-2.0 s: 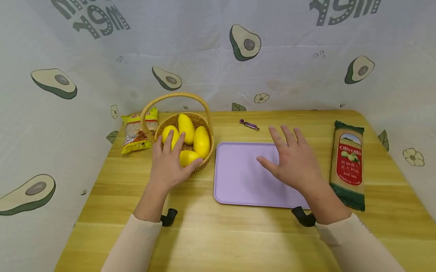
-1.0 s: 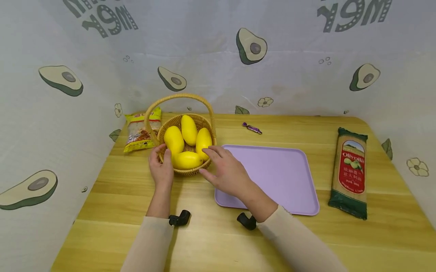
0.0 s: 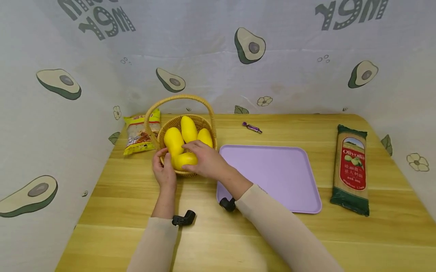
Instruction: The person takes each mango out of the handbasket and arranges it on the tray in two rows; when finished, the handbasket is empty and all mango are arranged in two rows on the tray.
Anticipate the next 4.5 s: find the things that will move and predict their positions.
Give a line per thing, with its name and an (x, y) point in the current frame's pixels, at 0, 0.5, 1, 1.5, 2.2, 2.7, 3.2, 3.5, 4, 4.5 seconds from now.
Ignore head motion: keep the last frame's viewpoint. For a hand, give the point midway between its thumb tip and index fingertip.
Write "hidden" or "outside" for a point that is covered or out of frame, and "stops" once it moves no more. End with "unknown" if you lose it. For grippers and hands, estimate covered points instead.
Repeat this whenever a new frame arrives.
yellow mango: (185, 161) (185, 161) (186, 161) (186, 160) (209, 137) (225, 143) (227, 162) (230, 158) (227, 154) (227, 153)
right hand: (189, 158) (191, 161) (191, 161) (193, 158) (220, 136) (237, 141) (238, 154) (240, 148) (237, 143) (236, 142)

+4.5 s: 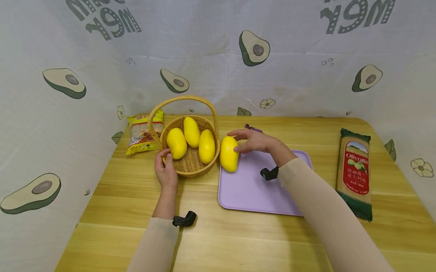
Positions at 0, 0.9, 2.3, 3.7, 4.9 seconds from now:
yellow mango: (207, 147) (207, 147) (207, 147) (188, 154) (188, 155)
right hand: (239, 143) (241, 142) (198, 142) (194, 157) (195, 157)

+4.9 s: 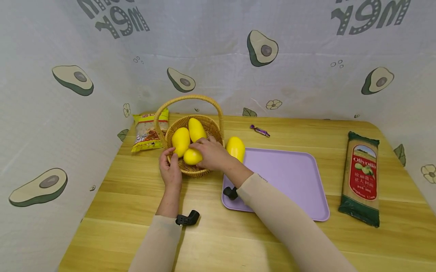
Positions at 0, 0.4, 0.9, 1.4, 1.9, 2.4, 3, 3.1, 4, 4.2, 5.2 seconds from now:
yellow mango: (195, 156) (194, 155) (199, 141) (219, 165) (251, 161) (269, 153) (275, 153) stops
right hand: (200, 156) (199, 155) (203, 142) (221, 167) (250, 155) (278, 140) (283, 140) (284, 140) (285, 144) (285, 144) (290, 138)

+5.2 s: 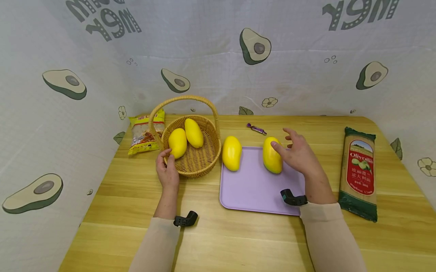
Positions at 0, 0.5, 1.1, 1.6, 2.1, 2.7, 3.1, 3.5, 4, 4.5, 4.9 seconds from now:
right hand: (286, 136) (264, 140) (214, 159) (195, 135) (193, 126) (195, 128) (197, 129) (197, 130) (198, 130) (199, 125) (198, 127)

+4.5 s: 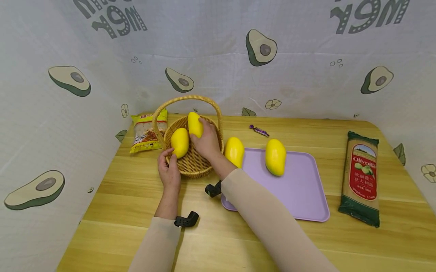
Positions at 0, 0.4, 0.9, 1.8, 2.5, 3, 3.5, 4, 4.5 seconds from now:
yellow mango: (196, 125) (193, 127) (192, 139) (203, 191) (239, 175) (240, 176) (235, 185) (235, 190) (236, 190)
right hand: (202, 125) (201, 127) (201, 139) (214, 180) (251, 169) (249, 165) (241, 172) (240, 176) (240, 176)

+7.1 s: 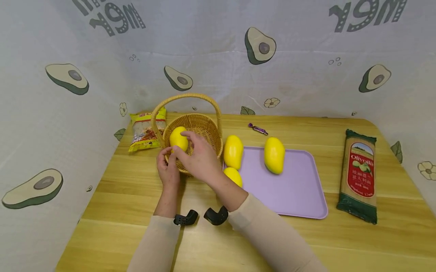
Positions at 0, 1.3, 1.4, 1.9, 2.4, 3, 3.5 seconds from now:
yellow mango: (178, 140) (178, 140) (178, 140) (178, 140) (178, 140) (180, 136) (184, 129)
right hand: (185, 140) (185, 132) (185, 132) (184, 134) (184, 134) (189, 129) (194, 117)

